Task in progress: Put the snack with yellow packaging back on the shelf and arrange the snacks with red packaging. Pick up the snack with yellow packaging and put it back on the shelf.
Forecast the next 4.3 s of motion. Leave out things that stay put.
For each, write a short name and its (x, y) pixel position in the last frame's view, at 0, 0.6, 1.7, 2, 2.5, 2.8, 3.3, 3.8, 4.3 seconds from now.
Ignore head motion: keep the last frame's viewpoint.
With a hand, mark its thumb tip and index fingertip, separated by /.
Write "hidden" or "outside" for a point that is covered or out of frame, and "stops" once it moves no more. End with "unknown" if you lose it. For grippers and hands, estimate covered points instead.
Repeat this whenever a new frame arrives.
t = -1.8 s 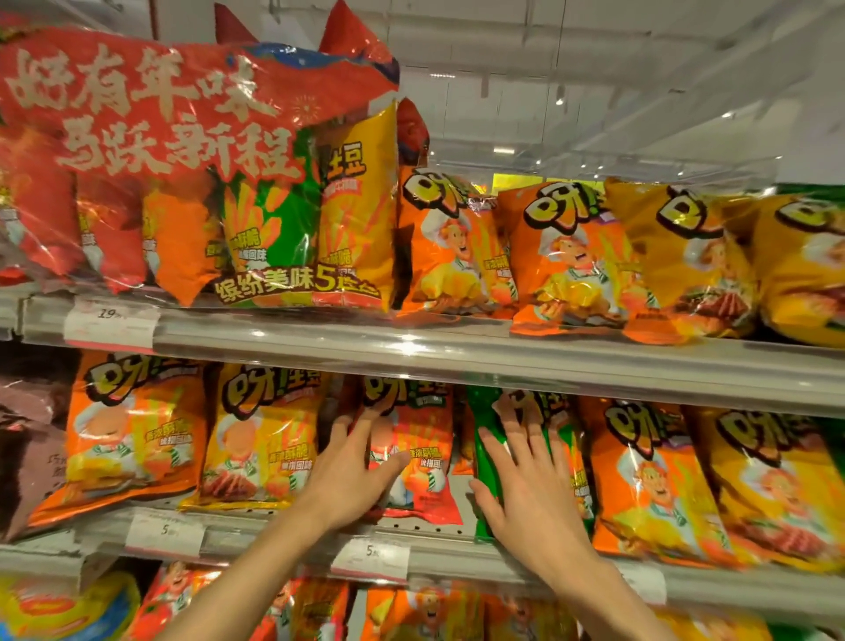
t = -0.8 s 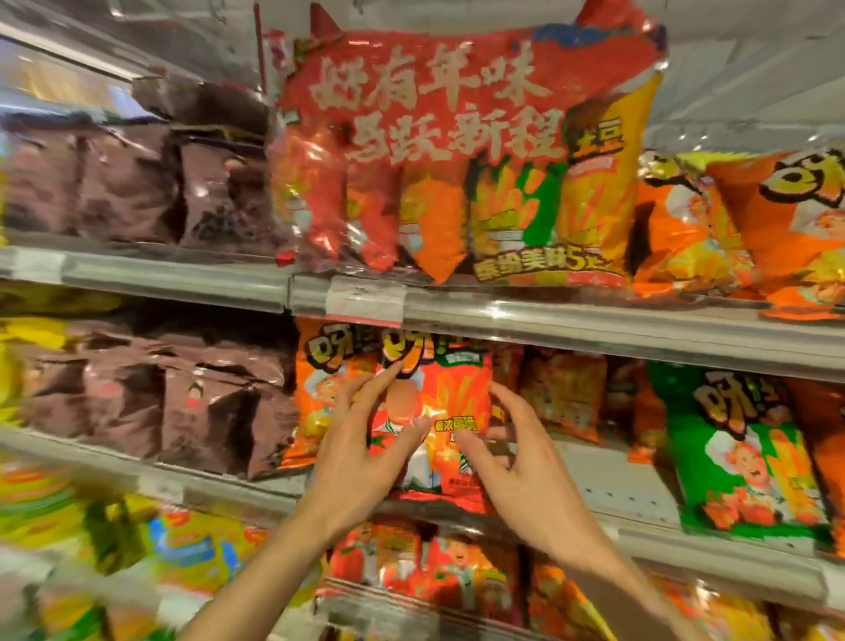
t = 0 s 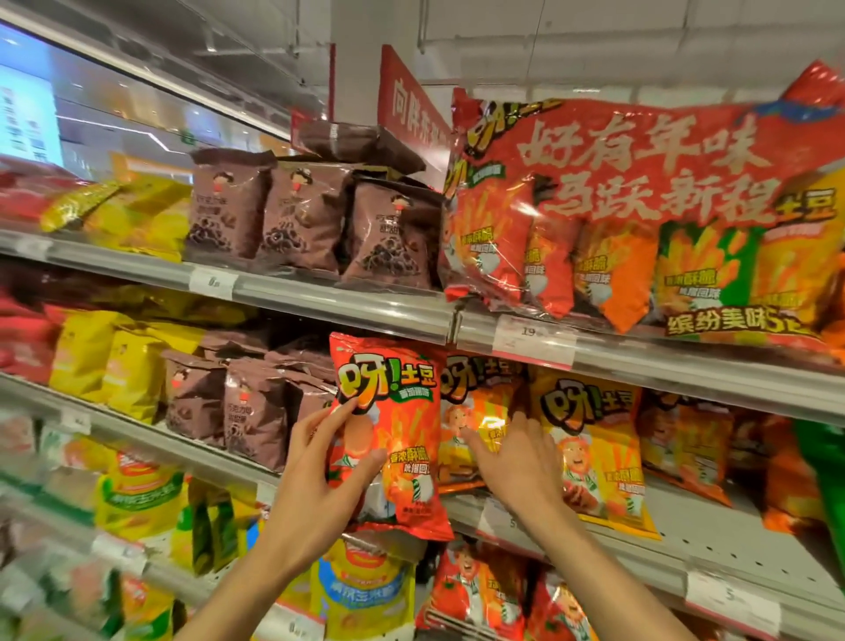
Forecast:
red tomato potato snack bag: (387, 434) (405, 428) (488, 424) (488, 424) (486, 424) (485, 422) (511, 428) (495, 424) (495, 424)
orange potato snack bag: (475, 416) (503, 424) (709, 482) (733, 491) (753, 492) stops
yellow steak potato snack bag: (594, 449) (594, 449) (594, 449) (594, 449) (590, 448) (593, 443) (664, 465) (694, 509) outside
left hand: (381, 454)/(362, 400) (395, 450)/(375, 394) (487, 431)/(472, 390) (487, 432)/(475, 394) (483, 440)/(467, 395) (477, 439)/(466, 394) (507, 448)/(493, 403) (674, 507)/(635, 441) outside
right hand: (466, 423)/(515, 418) (508, 412)/(552, 393) (740, 489)/(778, 496) (676, 463)/(702, 441) (592, 432)/(635, 441) (597, 417)/(646, 434) (677, 446)/(717, 446) (725, 507)/(751, 491) outside

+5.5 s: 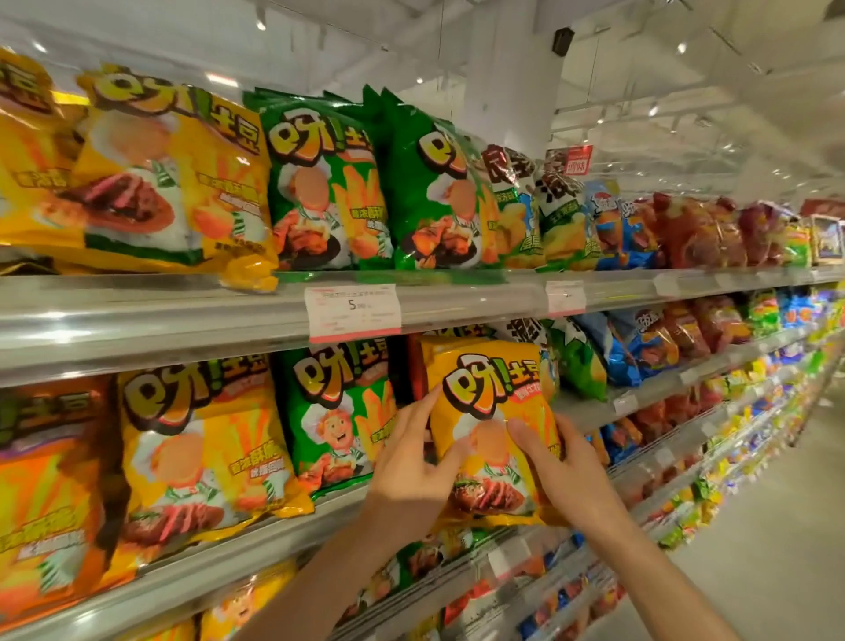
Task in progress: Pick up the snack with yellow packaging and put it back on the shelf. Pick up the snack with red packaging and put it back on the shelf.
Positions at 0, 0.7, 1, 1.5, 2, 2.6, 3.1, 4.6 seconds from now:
yellow steak potato snack bag: (491, 430) (552, 402) (561, 398) (550, 392) (485, 387) (447, 384) stops
red tomato potato snack bag: (417, 370) (451, 382) (468, 381) (477, 385) (426, 416) (403, 429) (403, 467) hidden
left hand: (471, 436)/(443, 376) (476, 396)/(435, 355) (485, 389)/(448, 348) (493, 379)/(451, 339) (441, 422)/(397, 367) (410, 439)/(365, 383) (420, 497)/(370, 434) unknown
right hand: (515, 423)/(519, 416) (582, 395)/(586, 393) (594, 390)/(593, 383) (587, 380)/(582, 378) (516, 373)/(517, 373) (483, 372)/(499, 349) (454, 452)/(432, 405) unknown

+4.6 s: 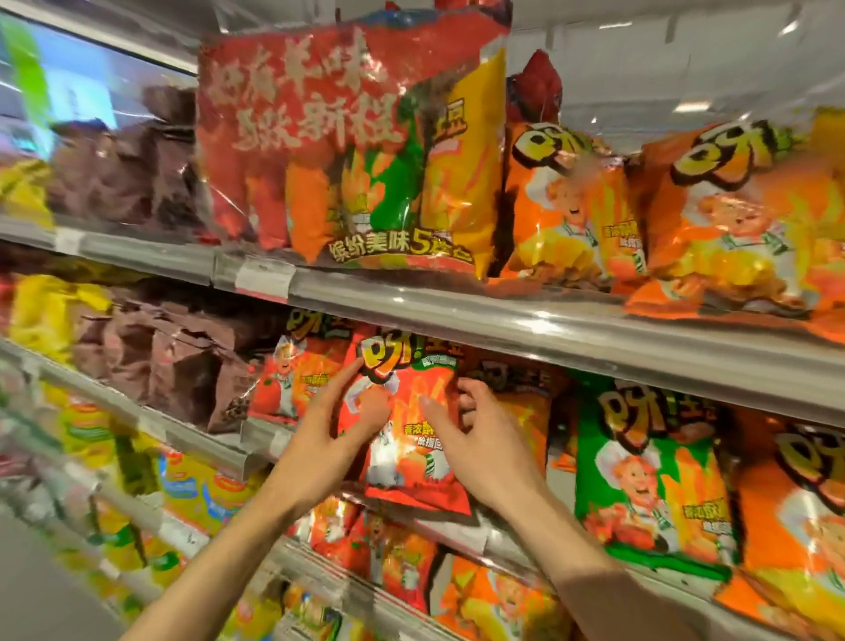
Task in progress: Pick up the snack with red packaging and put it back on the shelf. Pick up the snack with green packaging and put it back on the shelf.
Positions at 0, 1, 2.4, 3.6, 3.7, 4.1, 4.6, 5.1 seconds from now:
red tomato potato snack bag: (409, 418) (427, 400) (400, 388) stops
green potato snack bag: (654, 473) (654, 473) (655, 476) (527, 457) (494, 452) (441, 442) (536, 499) outside
orange potato snack bag: (790, 515) (790, 515) (811, 523) (715, 489) (693, 480) (635, 464) (675, 473) (675, 473)
left hand: (387, 404)/(368, 356) (376, 373)/(375, 365) (649, 459)/(594, 400) (504, 409)/(493, 350) (472, 405)/(464, 346) (424, 402)/(421, 341) (511, 467)/(511, 393) outside
right hand: (423, 395)/(452, 378) (459, 429)/(493, 399) (800, 498)/outside (683, 458)/(784, 444) (663, 451)/(770, 444) (590, 452)/(697, 450) (580, 483)/(636, 448) outside

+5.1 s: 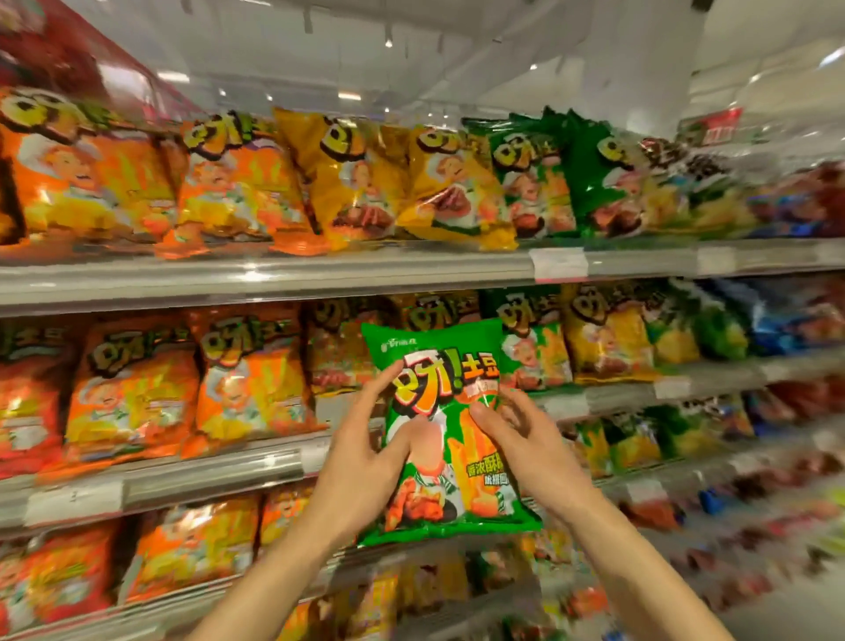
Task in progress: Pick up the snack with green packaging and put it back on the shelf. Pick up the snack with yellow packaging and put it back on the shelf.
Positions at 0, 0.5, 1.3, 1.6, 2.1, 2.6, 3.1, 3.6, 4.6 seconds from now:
yellow steak potato snack bag: (607, 333) (607, 333) (622, 328) (658, 323) (660, 331) (622, 336) (633, 336) (639, 352) (325, 366)
green potato snack bag: (446, 430) (617, 410) (686, 363) (697, 359) (656, 347) (579, 341) (602, 336) (612, 335) (612, 335)
left hand: (421, 416)/(409, 360) (620, 383)/(606, 339) (630, 338)/(594, 307) (665, 326)/(626, 295) (657, 334)/(611, 294) (615, 346)/(569, 300) (624, 347)/(576, 304) (626, 371)/(584, 322) (331, 382)/(288, 329)
right hand: (474, 405)/(486, 376) (659, 377)/(656, 366) (727, 333)/(720, 332) (749, 326)/(738, 327) (709, 312)/(696, 311) (627, 312)/(619, 303) (659, 310)/(659, 292) (649, 351)/(625, 315) (379, 360)/(386, 335)

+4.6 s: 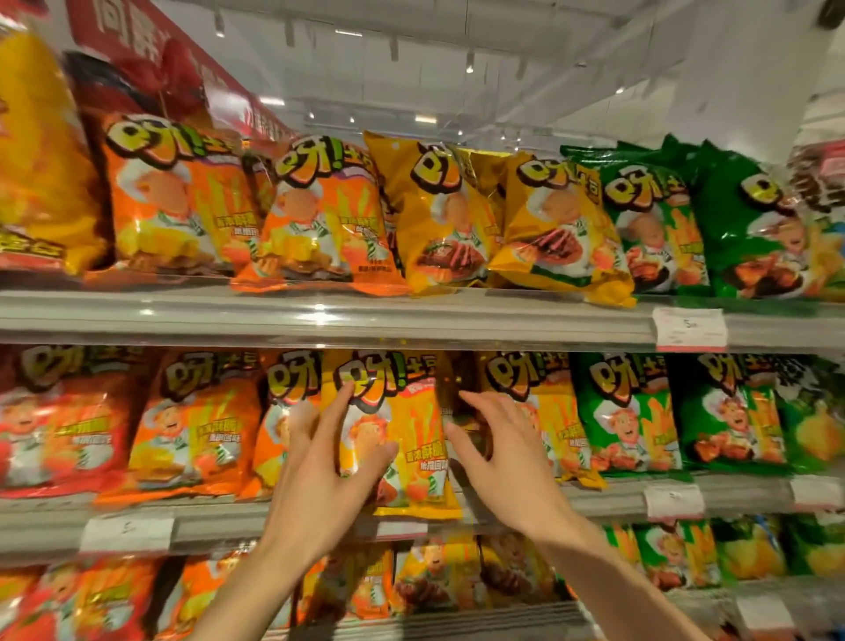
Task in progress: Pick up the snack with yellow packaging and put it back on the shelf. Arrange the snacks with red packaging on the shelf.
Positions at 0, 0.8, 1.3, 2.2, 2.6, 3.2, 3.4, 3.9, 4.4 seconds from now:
yellow steak potato snack bag: (392, 434) (430, 419) (431, 413) (439, 417) stops
left hand: (396, 447)/(354, 377) (446, 430)/(402, 401) (440, 449)/(412, 394) outside outside outside outside outside outside
right hand: (451, 423)/(459, 391) (502, 446)/(513, 393) (497, 446)/(515, 392) outside/(142, 527) outside outside outside outside outside

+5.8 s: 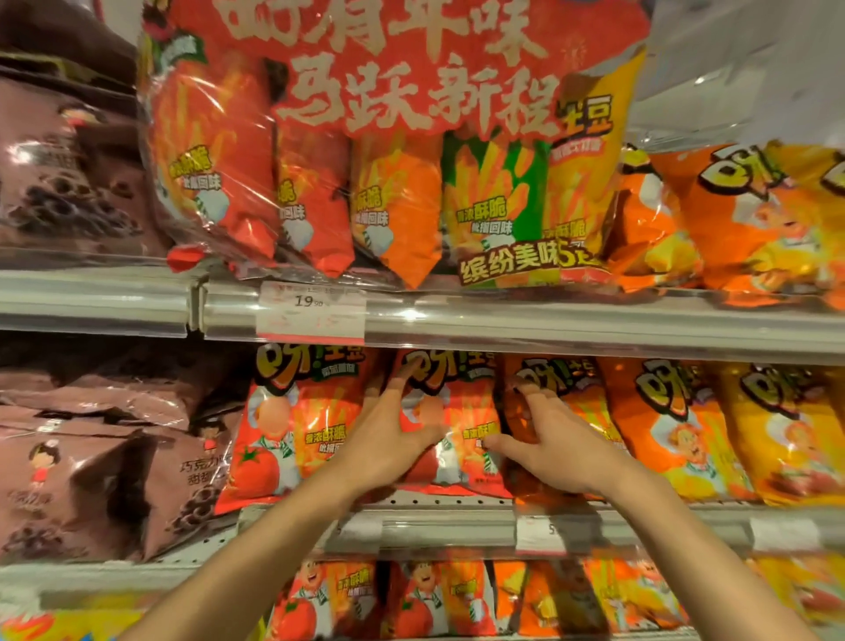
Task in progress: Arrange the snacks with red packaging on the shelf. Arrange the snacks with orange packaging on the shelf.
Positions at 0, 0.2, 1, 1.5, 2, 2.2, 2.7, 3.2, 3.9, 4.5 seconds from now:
orange potato snack bag: (565, 420) (565, 420) (565, 420) (565, 420) (565, 420) (565, 420) (562, 433) (572, 431) (585, 434) (575, 440)
left hand: (447, 421)/(422, 353) (451, 425)/(439, 372) (438, 417)/(419, 354) (347, 425)/(344, 400) (346, 422)/(344, 378) (358, 421)/(354, 387) (569, 440)/(543, 387) (577, 429)/(573, 387) (597, 430)/(550, 361) (577, 438)/(539, 354)
right hand: (481, 436)/(514, 378) (462, 442)/(490, 390) (464, 456)/(483, 387) (394, 419)/(418, 391) (388, 416)/(412, 382) (425, 401)/(444, 376) (597, 427)/(614, 400) (604, 442)/(617, 377) (610, 428)/(622, 355) (612, 449)/(605, 356)

